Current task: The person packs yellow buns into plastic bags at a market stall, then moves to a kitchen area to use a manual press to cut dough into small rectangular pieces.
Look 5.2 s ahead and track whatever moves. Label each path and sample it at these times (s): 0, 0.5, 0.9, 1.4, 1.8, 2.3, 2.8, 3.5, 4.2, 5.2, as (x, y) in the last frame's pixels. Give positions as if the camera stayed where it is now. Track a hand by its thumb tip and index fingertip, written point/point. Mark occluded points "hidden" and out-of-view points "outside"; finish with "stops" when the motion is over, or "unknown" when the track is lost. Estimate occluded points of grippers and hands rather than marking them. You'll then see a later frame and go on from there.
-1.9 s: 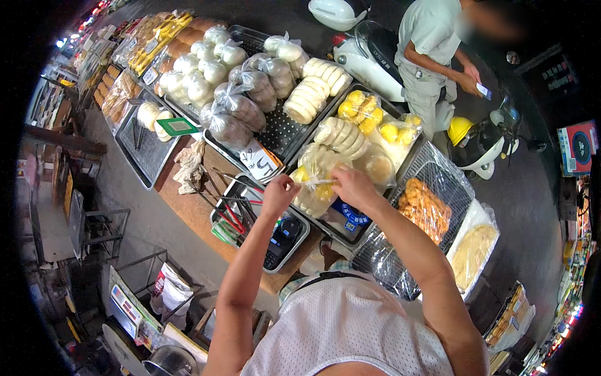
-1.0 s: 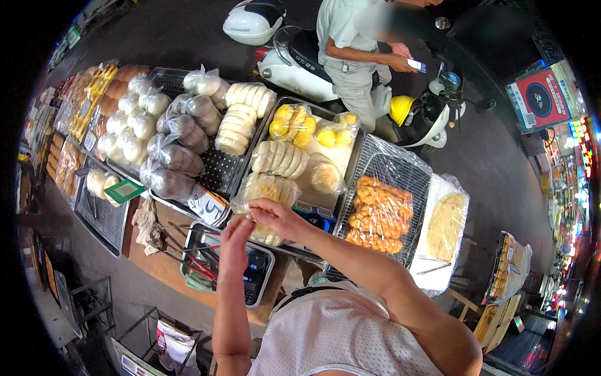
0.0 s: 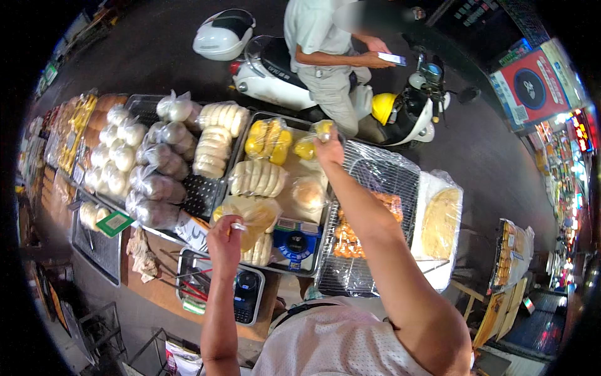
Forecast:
plastic bag of yellow buns: (246, 216) (296, 160) (311, 150) (310, 149) (308, 159) (308, 159) (308, 159) hidden hidden hidden
plastic bag of yellow buns: (313, 141) (341, 142) (364, 144) (330, 147) (333, 154) (333, 154) (333, 154) hidden hidden hidden
left hand: (241, 222)/(243, 219) (294, 154)/(294, 154) (307, 161)/(308, 161) (309, 157)/(307, 149) (246, 256)/(243, 244) (227, 319)/(221, 309) (221, 374)/(216, 370) outside/(166, 373) (127, 354)/(129, 353) outside
right hand: (321, 139)/(334, 136) (358, 119)/(354, 124) (383, 128)/(378, 131) (335, 141)/(334, 142) (342, 185)/(343, 175) (258, 295)/(256, 288) (204, 353)/(200, 349) (209, 301)/(212, 301) (91, 293)/(93, 293) (92, 359)/(93, 359)

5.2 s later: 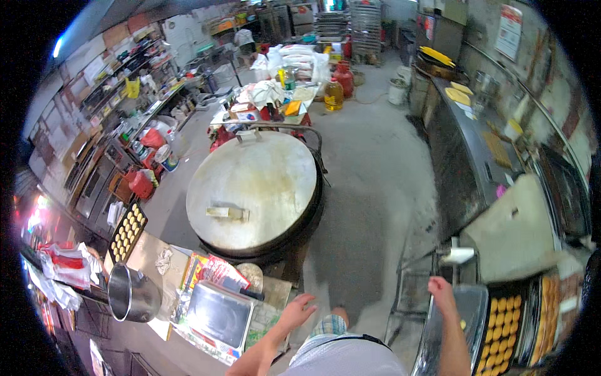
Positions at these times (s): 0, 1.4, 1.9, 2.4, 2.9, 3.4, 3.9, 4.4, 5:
metal dough cutter press: hidden (471, 97) (471, 97) (475, 99) (468, 83) (460, 82) stops
left hand: (313, 310)/(310, 300) (356, 103)/(352, 101) (385, 89)/(385, 87) (411, 79)/(411, 79) (454, 71)/(459, 70) (464, 88)/(464, 88) (466, 90)/(465, 90) stops
right hand: (426, 286)/(427, 282) (430, 133)/(430, 136) (464, 110)/(463, 116) (471, 104)/(471, 106) (460, 88)/(461, 91) (450, 85)/(450, 89) stops

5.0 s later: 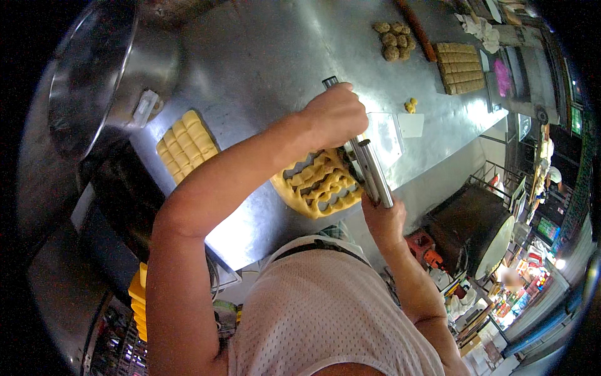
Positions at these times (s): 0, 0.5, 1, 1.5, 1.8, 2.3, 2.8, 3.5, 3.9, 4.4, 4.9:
metal dough cutter press: (362, 160) (358, 156) (345, 171) (355, 153) (359, 150) (322, 205) (243, 259) (242, 244) (247, 271) (294, 246) (382, 177)
left hand: (346, 124)/(345, 126) (341, 127)/(344, 128) (315, 136)/(322, 138) (329, 128)/(335, 127) (332, 125)/(335, 127) (276, 202)/(288, 178) (264, 296)/(234, 266) (260, 270)/(240, 252) (248, 279)/(236, 270) (253, 239)/(254, 229) (358, 139)/(361, 138)
right hand: (367, 196)/(375, 185) (362, 197)/(371, 190) (343, 217)/(354, 192) (359, 196)/(363, 183) (363, 192)/(366, 183) (353, 220)/(354, 207) (292, 244)/(284, 242) (281, 261)/(272, 235) (280, 268)/(277, 257) (331, 247)/(331, 229) (378, 208)/(387, 195)

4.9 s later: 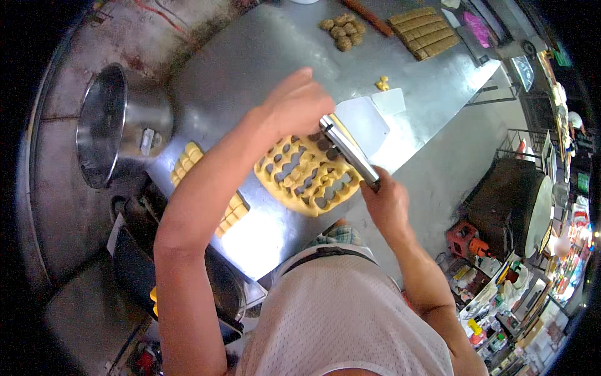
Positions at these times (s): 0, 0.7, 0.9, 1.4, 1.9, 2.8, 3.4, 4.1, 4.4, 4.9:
metal dough cutter press: (340, 146) (332, 135) (338, 132) (323, 150) (346, 129) (286, 230) (260, 258) (266, 267) (272, 273) (277, 270)
left hand: (313, 121)/(315, 119) (311, 113)/(315, 109) (311, 112)/(316, 108) (291, 127)/(293, 125) (314, 108)/(317, 106) (266, 264)/(265, 232) (278, 290)/(260, 275) (272, 283)/(265, 279) (283, 302)/(269, 282) (241, 235)/(221, 220)
right hand: (364, 185)/(373, 170) (358, 173)/(364, 163) (359, 171)/(364, 165) (346, 194)/(350, 171) (365, 168)/(367, 157) (331, 242)/(330, 233) (300, 253)/(291, 250) (301, 273)/(295, 261) (316, 262)/(304, 257) (321, 258)/(305, 250)

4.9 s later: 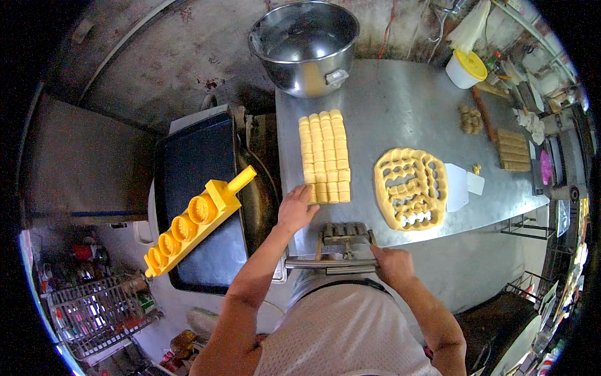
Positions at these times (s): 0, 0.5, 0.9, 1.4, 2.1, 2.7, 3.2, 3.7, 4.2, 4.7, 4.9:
metal dough cutter press: (344, 250) (342, 243) (341, 238) (341, 233) (425, 219) (502, 184) stops
large white plastic dough scraper: (456, 187) (456, 187) (456, 187) (456, 187) (456, 187) (456, 187) (456, 187) (456, 187) (452, 187) (433, 176) (417, 176)
left hand: (317, 208)/(308, 185) (315, 174)/(307, 157) (313, 160)/(303, 145) (306, 128)/(296, 119) (392, 217)/(410, 190) (370, 180)/(367, 165) (378, 170)/(374, 154) (396, 163)/(394, 145) (391, 160)/(387, 145) (383, 168)/(378, 156) (384, 166)/(379, 157)
right hand: (382, 263)/(374, 249) (382, 257)/(376, 243) (381, 256)/(376, 244) (375, 256)/(372, 245) (421, 260)/(425, 243) (495, 216)/(499, 220) (502, 204)/(503, 211) (464, 211)/(475, 204) (454, 194)/(459, 194) (432, 185)/(435, 183) (417, 197)/(419, 191)

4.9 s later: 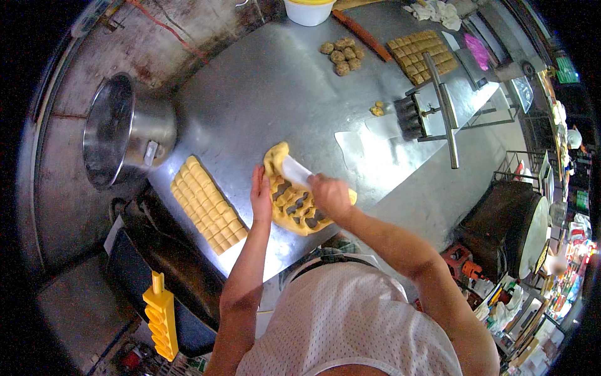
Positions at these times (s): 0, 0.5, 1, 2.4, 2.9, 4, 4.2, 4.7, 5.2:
large piece of yellow dough: (299, 196) (305, 199) (295, 189) (283, 179) (272, 184) (280, 182) (280, 192) (275, 185) (281, 182)
large white plastic dough scraper: (297, 173) (379, 201) (309, 188) (343, 160) (295, 177) (347, 134) stops
left hand: (264, 177)/(259, 167) (285, 167)/(281, 149) (291, 180)/(282, 159) (289, 212)/(256, 197) (254, 192)/(248, 176) (253, 170)/(247, 158) (258, 180)/(258, 169) (253, 185)/(238, 181) (264, 166)/(264, 155)
right hand: (315, 189)/(313, 181) (381, 209)/(382, 208) (303, 190)/(307, 197) (341, 156)/(349, 156) (285, 175)/(290, 176) (287, 164)/(288, 149) (286, 179)/(286, 163) (280, 175)/(275, 151) (298, 196)/(311, 178)

